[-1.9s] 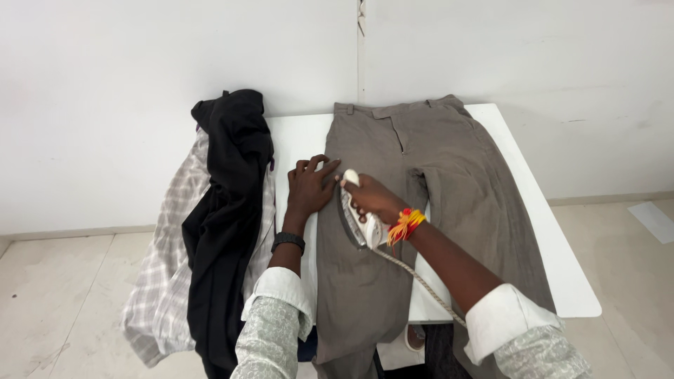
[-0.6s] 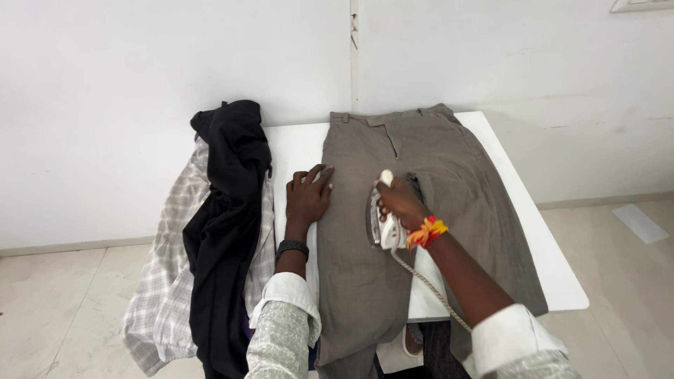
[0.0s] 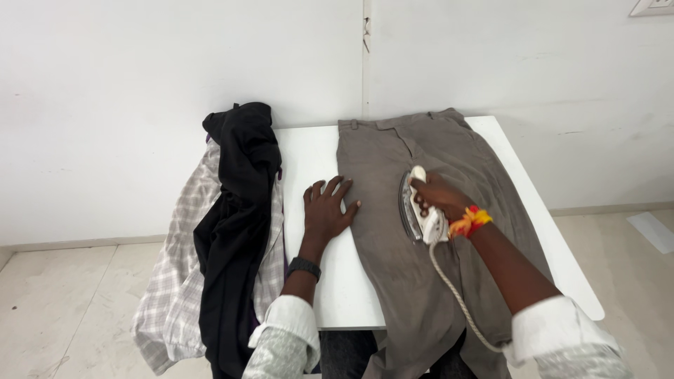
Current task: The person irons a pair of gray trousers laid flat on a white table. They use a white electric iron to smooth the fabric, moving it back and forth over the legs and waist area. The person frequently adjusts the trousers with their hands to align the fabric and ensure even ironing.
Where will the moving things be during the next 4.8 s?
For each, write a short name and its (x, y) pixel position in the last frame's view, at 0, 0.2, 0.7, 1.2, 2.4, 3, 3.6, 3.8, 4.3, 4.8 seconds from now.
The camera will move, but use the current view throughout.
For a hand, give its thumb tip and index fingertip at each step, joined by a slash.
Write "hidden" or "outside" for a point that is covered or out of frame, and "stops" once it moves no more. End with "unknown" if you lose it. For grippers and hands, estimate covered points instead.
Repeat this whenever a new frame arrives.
white electric iron: (422, 211) (424, 226) (419, 233) (419, 233) (445, 242) (429, 230) (401, 224) (388, 220) (379, 228) (374, 241)
left hand: (357, 204)/(348, 182) (357, 200)/(345, 191) (361, 182)/(353, 159) (359, 182)/(348, 159) (361, 180)/(349, 158) (345, 175)/(344, 162) (340, 174)/(339, 162) stops
right hand: (407, 181)/(413, 191) (403, 197)/(411, 208) (475, 204)/(466, 184) (428, 178)/(440, 187) (435, 219)/(434, 204) (404, 200)/(422, 213) (377, 200)/(404, 209) (362, 198)/(387, 204) (351, 206)/(377, 211) (349, 212)/(361, 223)

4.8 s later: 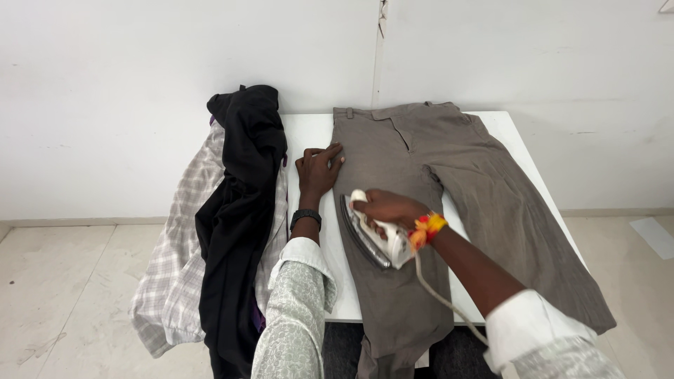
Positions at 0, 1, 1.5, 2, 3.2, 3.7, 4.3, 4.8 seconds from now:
white electric iron: (374, 233) (362, 257) (390, 238) (419, 249) (437, 227) (462, 263) (566, 170) (526, 156)
right hand: (351, 202)/(362, 214) (337, 226)/(345, 237) (370, 202)/(377, 214) (400, 213)/(404, 222) (421, 197)/(427, 209) (454, 228)/(451, 235) (553, 137)/(564, 153) (514, 127)/(533, 134)

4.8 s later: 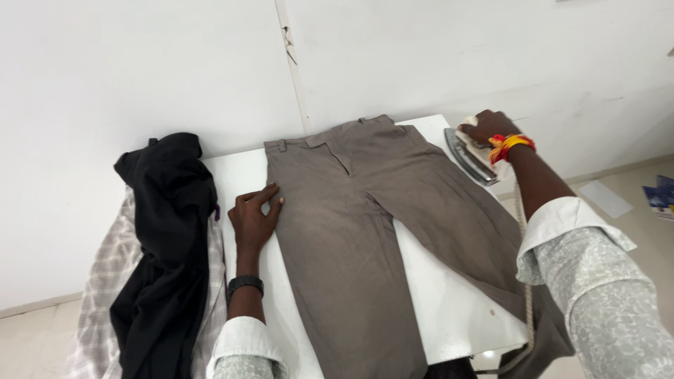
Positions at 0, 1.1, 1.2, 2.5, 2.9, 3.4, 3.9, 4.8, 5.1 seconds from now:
white electric iron: (476, 154) (464, 165) stops
gray trousers: (388, 213) (386, 232) (386, 233) (369, 207) (364, 198) (364, 198) (376, 201) (369, 204) (380, 197)
left hand: (282, 199)/(277, 188) (307, 275)/(290, 290) (309, 278)/(294, 285) (272, 180)/(256, 175) (280, 165)/(270, 166) (286, 174)/(268, 166) (324, 214)/(318, 193) (326, 281)/(308, 244) (341, 256)/(343, 243)
right hand: (458, 126)/(479, 129) (394, 274)/(415, 275) (388, 267)/(401, 267) (362, 162)/(366, 143) (358, 156)/(361, 145) (356, 165)/(364, 153) (327, 217)/(329, 186) (342, 268)/(334, 233) (332, 211)/(319, 185)

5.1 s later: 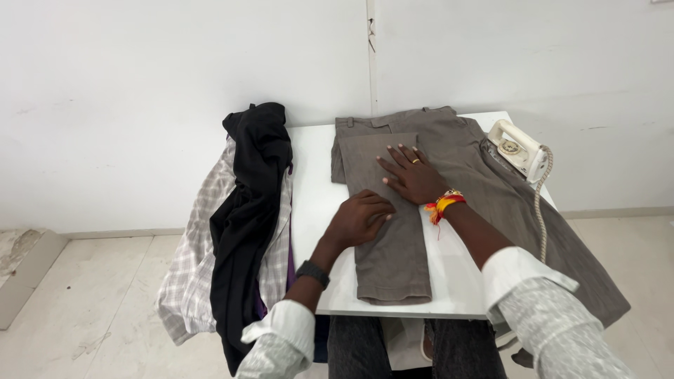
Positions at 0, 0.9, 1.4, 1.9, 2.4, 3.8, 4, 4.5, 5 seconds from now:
white electric iron: (514, 153) (514, 153) (514, 153) (514, 153) (514, 153) (544, 149) (559, 126) (373, 180) (370, 184)
left hand: (389, 218)/(393, 208) (400, 306)/(411, 275) (370, 318)/(366, 299) (398, 269)/(402, 246) (417, 235)/(414, 201) (348, 174)/(349, 153) (345, 173)/(349, 153) (343, 176)/(348, 159) (342, 177)/(347, 160)
right hand: (387, 184)/(380, 161) (388, 191)/(384, 166) (419, 313)/(420, 299) (402, 286)/(409, 247) (404, 291)/(400, 252) (546, 118)/(543, 133) (557, 80)/(546, 100) (358, 148)/(363, 163) (352, 153)/(360, 169)

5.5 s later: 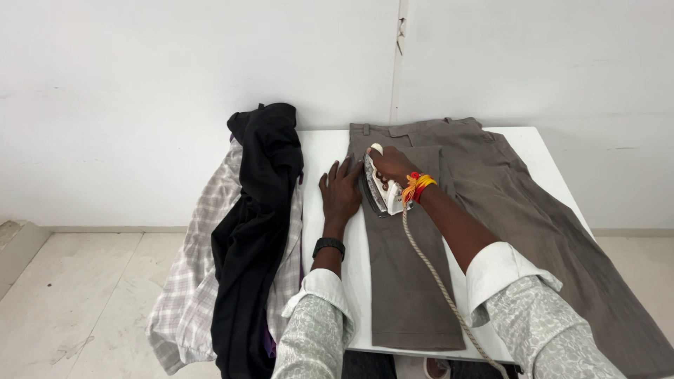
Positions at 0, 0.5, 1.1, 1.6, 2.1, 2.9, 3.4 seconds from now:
white electric iron: (384, 183) (410, 184) (428, 180) (431, 179) (430, 184) (430, 214) (428, 221)
right hand: (369, 149)/(377, 169) (393, 150)/(401, 170) (414, 145)/(422, 167) (417, 145)/(425, 167) (416, 151)/(424, 171) (415, 177)/(421, 194) (411, 187)/(414, 200)

